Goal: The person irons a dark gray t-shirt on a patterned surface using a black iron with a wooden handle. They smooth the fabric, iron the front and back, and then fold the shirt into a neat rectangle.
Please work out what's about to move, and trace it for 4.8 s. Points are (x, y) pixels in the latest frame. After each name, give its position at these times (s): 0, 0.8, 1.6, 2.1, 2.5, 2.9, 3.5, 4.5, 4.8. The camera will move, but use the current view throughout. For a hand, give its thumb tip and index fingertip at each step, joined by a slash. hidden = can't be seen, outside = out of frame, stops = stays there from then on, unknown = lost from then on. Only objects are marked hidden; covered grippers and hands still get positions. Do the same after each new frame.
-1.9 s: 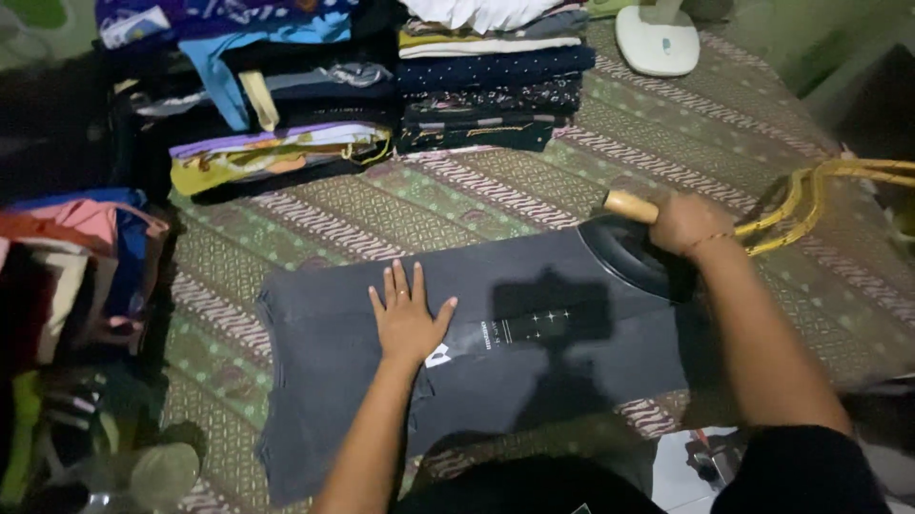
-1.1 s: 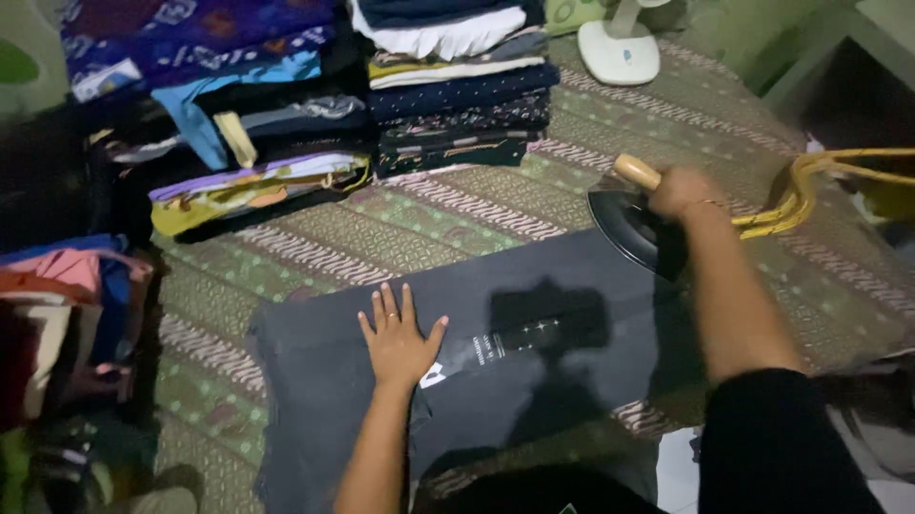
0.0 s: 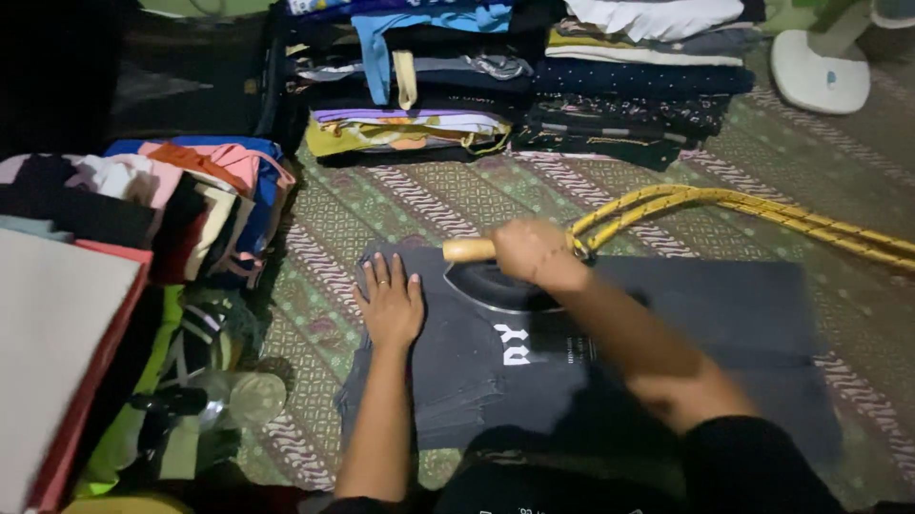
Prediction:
black iron with wooden handle: (508, 277) (433, 263) (420, 257) (538, 266) (558, 303) (539, 301) (726, 299) (659, 310) (600, 314)
left hand: (415, 281)/(396, 261) (434, 330)/(391, 299) (429, 327)/(387, 297) (451, 286)/(422, 264) (459, 284)/(433, 264) (451, 278)/(431, 265) (540, 306)/(503, 265) (526, 287)/(501, 259) (518, 283)/(499, 257)
right hand: (502, 252)/(504, 252) (428, 233)/(429, 236) (415, 220)/(419, 227) (540, 233)/(543, 236) (560, 277)/(552, 279) (540, 277)/(536, 277) (751, 279)/(737, 267) (665, 293)/(665, 290) (604, 295)/(603, 293)

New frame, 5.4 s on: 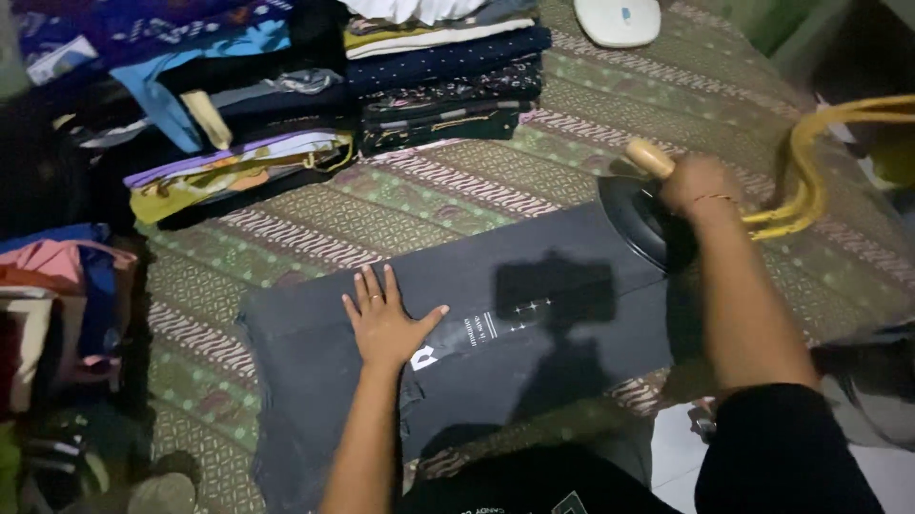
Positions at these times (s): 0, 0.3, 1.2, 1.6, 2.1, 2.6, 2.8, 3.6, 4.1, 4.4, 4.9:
black iron with wooden handle: (652, 211) (614, 236) (431, 279) (525, 295) (623, 216) (436, 278) (367, 298) (337, 299) (455, 312) (506, 280) (633, 218)
left hand: (445, 310)/(386, 270) (445, 311)/(385, 270) (329, 324)/(298, 309) (329, 325)/(295, 311) (324, 335)/(295, 319) (304, 355)/(259, 334) (293, 363)/(243, 338) (290, 346)/(244, 338) (342, 317)/(309, 304) (404, 292)/(372, 274) (412, 300)/(374, 273)
right hand: (677, 185)/(681, 184) (621, 219)/(635, 208) (418, 247)/(418, 244) (525, 277)/(519, 274) (649, 196)/(652, 190) (435, 259)/(436, 247) (361, 274)/(354, 268) (321, 267)/(324, 265) (451, 295)/(451, 296) (506, 255)/(503, 257) (651, 184)/(649, 183)

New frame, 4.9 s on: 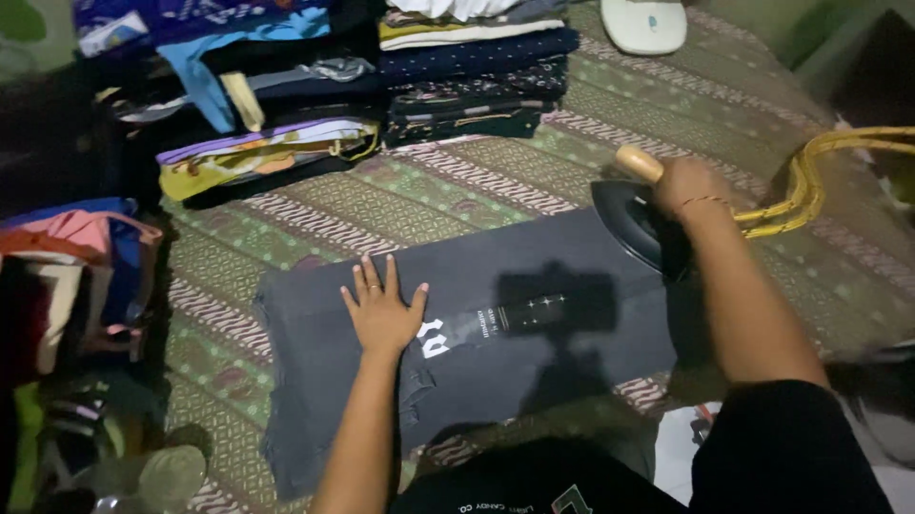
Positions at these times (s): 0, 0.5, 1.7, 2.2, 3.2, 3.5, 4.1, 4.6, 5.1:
black iron with wooden handle: (646, 217) (628, 252) (279, 296) (259, 274) (267, 273) (278, 256) (444, 241) (499, 297) (638, 208)
left hand: (425, 288)/(388, 260) (423, 289)/(387, 261) (329, 311)/(277, 300) (316, 314)/(264, 300) (280, 265)/(273, 268) (259, 270)/(254, 267) (372, 280)/(348, 263) (394, 285)/(371, 273) (435, 297)/(390, 264)
right hand: (666, 184)/(664, 183) (644, 233)/(647, 229) (354, 253)/(362, 250) (304, 222)/(310, 229) (354, 226)/(357, 230) (312, 213)/(323, 222) (479, 199)/(484, 204) (494, 282)/(497, 279) (655, 188)/(664, 193)

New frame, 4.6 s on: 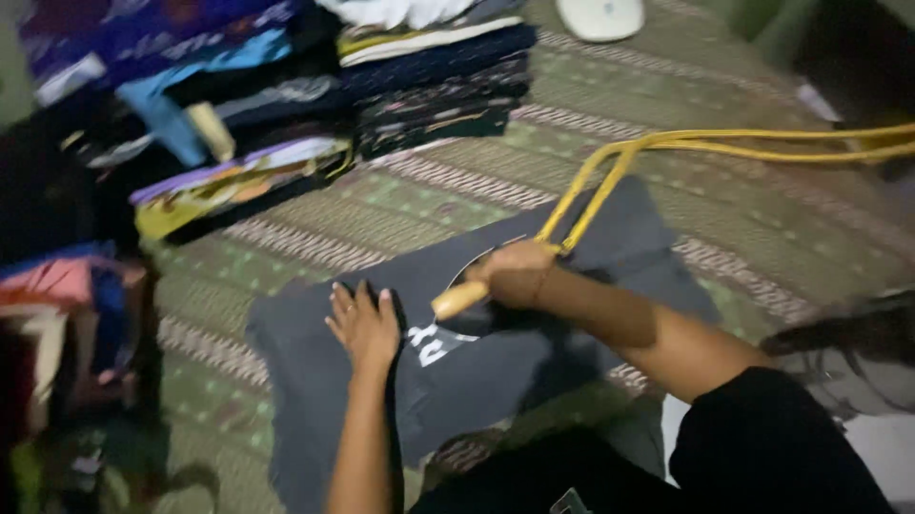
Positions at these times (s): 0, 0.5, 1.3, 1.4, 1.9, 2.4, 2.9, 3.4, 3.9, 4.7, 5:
black iron with wooden handle: (492, 297) (625, 190) (460, 281) (412, 307) (486, 271) (657, 192) (554, 247) stops
dark gray t-shirt: (479, 343) (479, 343) (479, 343) (479, 343) (479, 343) (479, 343) (479, 343) (489, 328) (499, 325) stops
left hand: (387, 294)/(362, 284) (429, 303)/(381, 274) (379, 295)/(357, 273) (362, 299)/(350, 277) (360, 296)/(336, 279) (423, 306)/(393, 276) (328, 414)/(326, 386) (340, 469)/(347, 444) (285, 334)/(275, 334) (301, 378)/(277, 366) (330, 330)/(301, 307)
right hand: (487, 283)/(490, 280) (639, 176)/(648, 179) (509, 248)/(514, 250) (469, 266)/(463, 265) (460, 254)/(464, 260) (662, 175)/(671, 173) (546, 237)/(547, 226) (438, 385)/(423, 384) (403, 302)/(408, 268) (415, 338)/(406, 334) (384, 344)/(368, 322)

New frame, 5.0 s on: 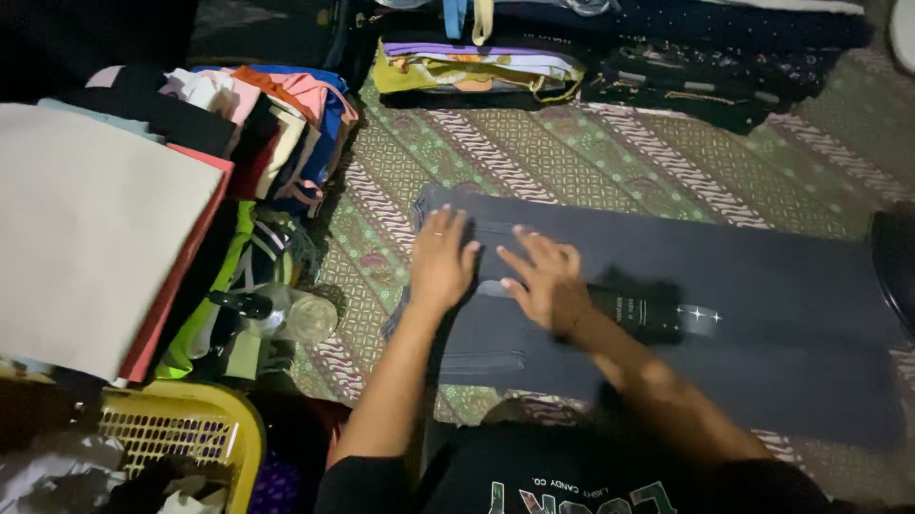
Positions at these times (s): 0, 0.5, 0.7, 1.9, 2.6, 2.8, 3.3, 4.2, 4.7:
black iron with wooden handle: (895, 266) (895, 266) (895, 266) outside outside stops
dark gray t-shirt: (643, 317) (640, 310) (643, 305) (606, 290) (606, 286) (603, 291) (610, 290) (610, 311) (616, 306)
left hand: (471, 248)/(456, 216) (427, 208)/(405, 200) (424, 200)/(407, 202) (627, 320)/(622, 264) (629, 317)/(624, 271) (634, 333)/(640, 296) (650, 341)/(651, 301) (675, 354)/(669, 296) (669, 360)/(663, 305)
right hand: (510, 284)/(504, 258) (711, 308)/(715, 296) (777, 326)/(785, 311) outside (854, 342)/(861, 350) (864, 336)/(871, 338) (751, 341)/(797, 306) (856, 312)/(874, 339) (846, 326)/(858, 325)

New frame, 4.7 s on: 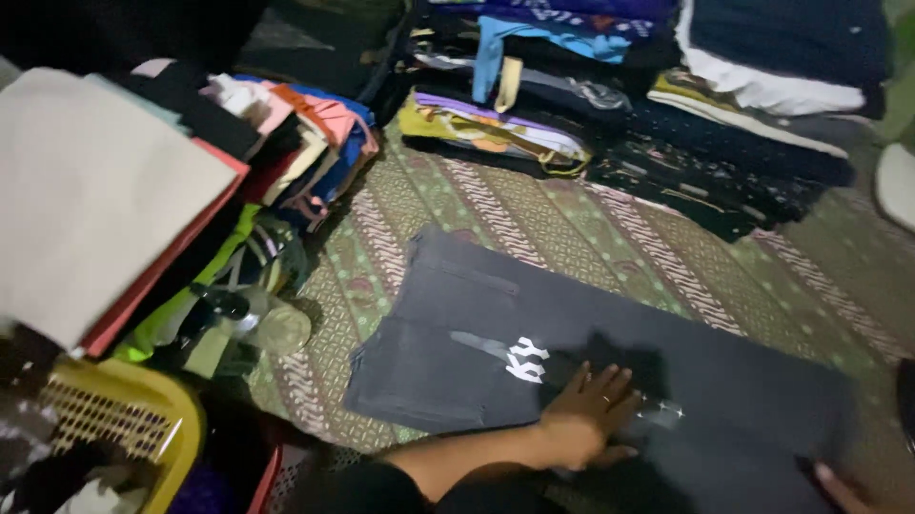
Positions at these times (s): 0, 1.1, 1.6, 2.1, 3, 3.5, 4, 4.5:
dark gray t-shirt: (593, 383) hidden hidden (502, 329) (498, 343) (505, 339) (494, 345) (485, 343)
left hand: (631, 452)/(635, 393) (626, 465)/(632, 403) (614, 461)/(620, 402) (480, 283)/(508, 276) (409, 316)/(418, 279) (435, 241)/(424, 241) (390, 380)/(366, 379) (356, 387)/(351, 374)

